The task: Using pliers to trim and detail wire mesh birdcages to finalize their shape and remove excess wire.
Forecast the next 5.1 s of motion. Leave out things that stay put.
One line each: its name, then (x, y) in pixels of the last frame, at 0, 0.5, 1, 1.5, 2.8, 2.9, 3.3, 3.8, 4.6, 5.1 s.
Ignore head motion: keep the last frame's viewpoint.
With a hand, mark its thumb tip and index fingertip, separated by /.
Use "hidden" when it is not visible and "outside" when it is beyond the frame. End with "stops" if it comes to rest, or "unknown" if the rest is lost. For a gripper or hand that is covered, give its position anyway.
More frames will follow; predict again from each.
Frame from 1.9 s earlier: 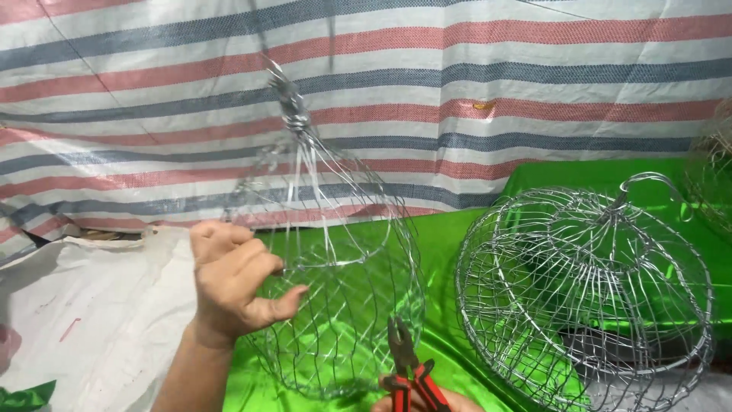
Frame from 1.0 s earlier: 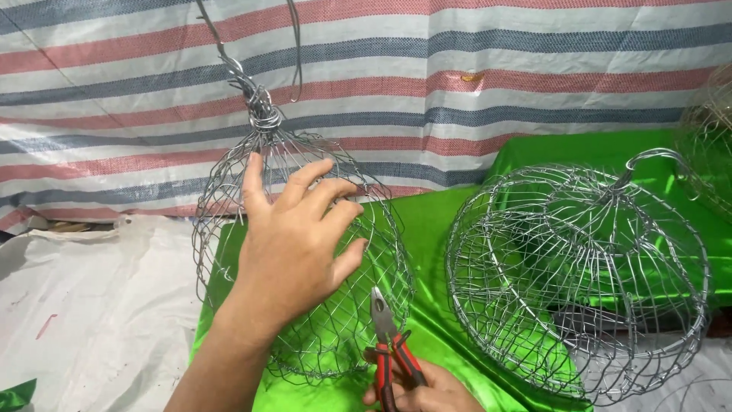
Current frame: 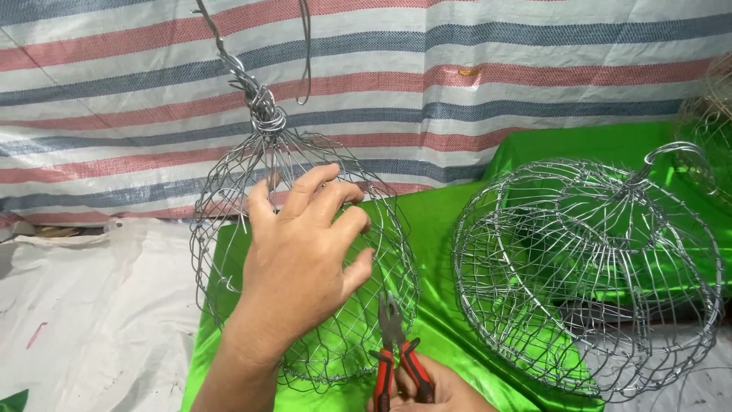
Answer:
red and black pliers: (396, 349) (396, 336) (403, 336) hidden (426, 353) (451, 333) (456, 335) (454, 336) (449, 363) (437, 339)
left hand: (372, 251)/(357, 230) (378, 255)/(355, 233) (378, 260)/(354, 236) (378, 255)/(353, 235) (379, 256)/(370, 227) (379, 259)/(370, 225) (374, 261)/(371, 236) (361, 260)/(361, 230) (403, 360)/(359, 321) (400, 316)/(367, 272)
right hand: (389, 410)/(418, 395) (386, 393)/(362, 353) (387, 374)/(382, 342) unknown

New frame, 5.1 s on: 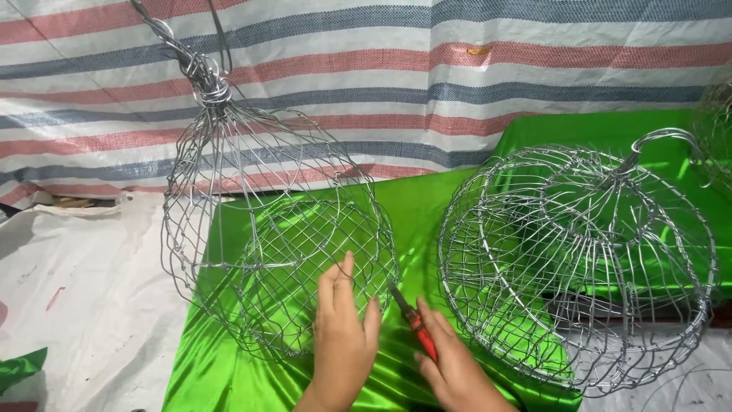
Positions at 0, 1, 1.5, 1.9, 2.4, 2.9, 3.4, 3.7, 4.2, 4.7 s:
red and black pliers: (416, 324) (403, 304) (401, 302) (401, 301) (413, 319) (393, 288) (404, 281) (403, 287) (416, 275) (409, 274)
left hand: (376, 299)/(346, 254) (372, 300)/(349, 265) (369, 298)/(341, 264) (373, 297)/(342, 264) (370, 302)/(351, 269) (367, 307)/(353, 271) (364, 304)/(355, 275) (361, 303)/(353, 277) (356, 305)/(351, 280) (356, 307)/(352, 282)
right hand: (414, 357)/(420, 297) (418, 339)/(412, 281) (426, 337)/(412, 276) (417, 331)/(408, 277) (411, 361)/(394, 319) (390, 324)/(371, 300) (402, 307)/(395, 304) (404, 324)/(391, 307) (417, 304)/(396, 279) (408, 305)/(382, 280)

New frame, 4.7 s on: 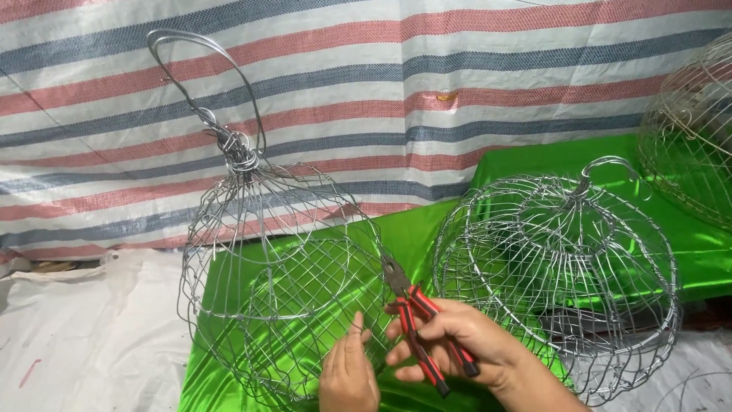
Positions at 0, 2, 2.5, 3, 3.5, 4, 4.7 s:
tall silver wire birdcage with large hook: (282, 280) (292, 274) (261, 255) (276, 279) (281, 276) (282, 278) (286, 282)
red and black pliers: (412, 304) (463, 354) (430, 365) (387, 380) (378, 360) (371, 345) hidden
left hand: (363, 344)/(357, 319) (284, 154)/(264, 167) (212, 127)/(213, 110) (246, 179)/(241, 169) (260, 173)/(245, 172) (258, 180)/(244, 173) (259, 186)/(253, 176)
right hand: (415, 335)/(387, 313) (466, 396)/(437, 359) unknown

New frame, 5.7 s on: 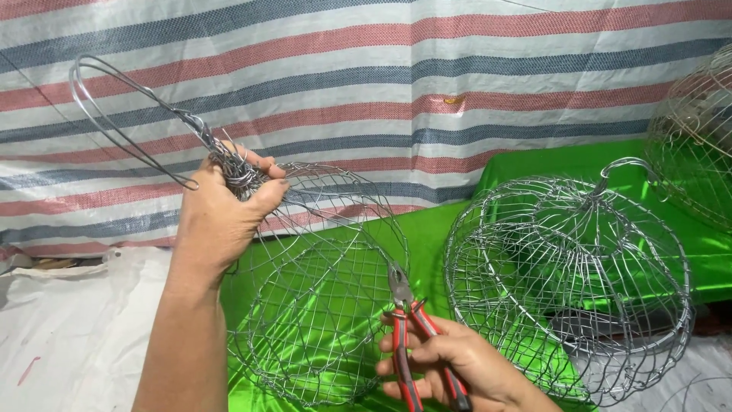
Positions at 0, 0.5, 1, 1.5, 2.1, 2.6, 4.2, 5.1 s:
red and black pliers: (408, 318) (404, 314) (412, 323) (439, 310) (430, 304) (415, 298) hidden (411, 343)
left hand: (281, 184)/(272, 171) (283, 184)/(275, 174) (280, 186)/(276, 179) (284, 186)/(277, 175) (284, 193)/(277, 181) (285, 188)/(277, 177) (265, 174)/(253, 160) (270, 168)/(253, 169)
right hand: (410, 356)/(385, 323) (397, 334)/(384, 325) (407, 345)/(399, 349) (435, 339)/(418, 323) (448, 338)/(422, 326) (417, 318)/(408, 314) unknown

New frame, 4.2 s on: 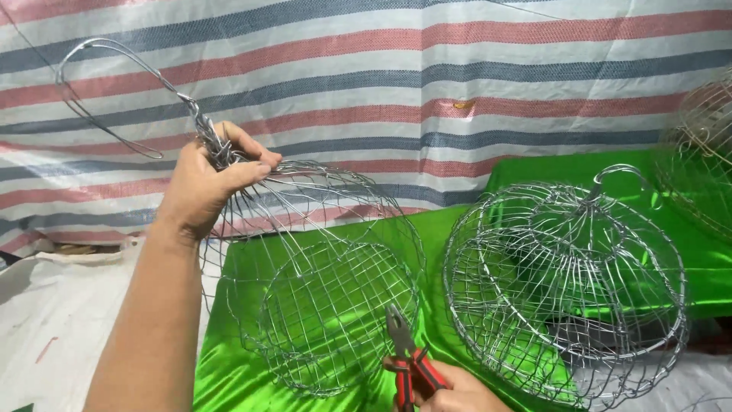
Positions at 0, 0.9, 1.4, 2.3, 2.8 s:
red and black pliers: hidden (405, 337) (408, 342) (425, 324) (424, 320)

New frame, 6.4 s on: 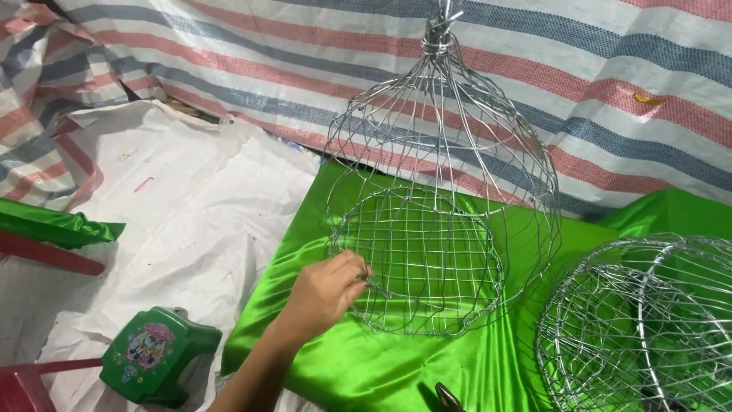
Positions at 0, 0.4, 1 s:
tall silver wire birdcage with large hook: (440, 195) (454, 203) (464, 212)
red and black pliers: hidden (450, 407) (451, 376)
left hand: (365, 280)/(367, 274) (409, 297)/(415, 287) (431, 320)/(440, 297)

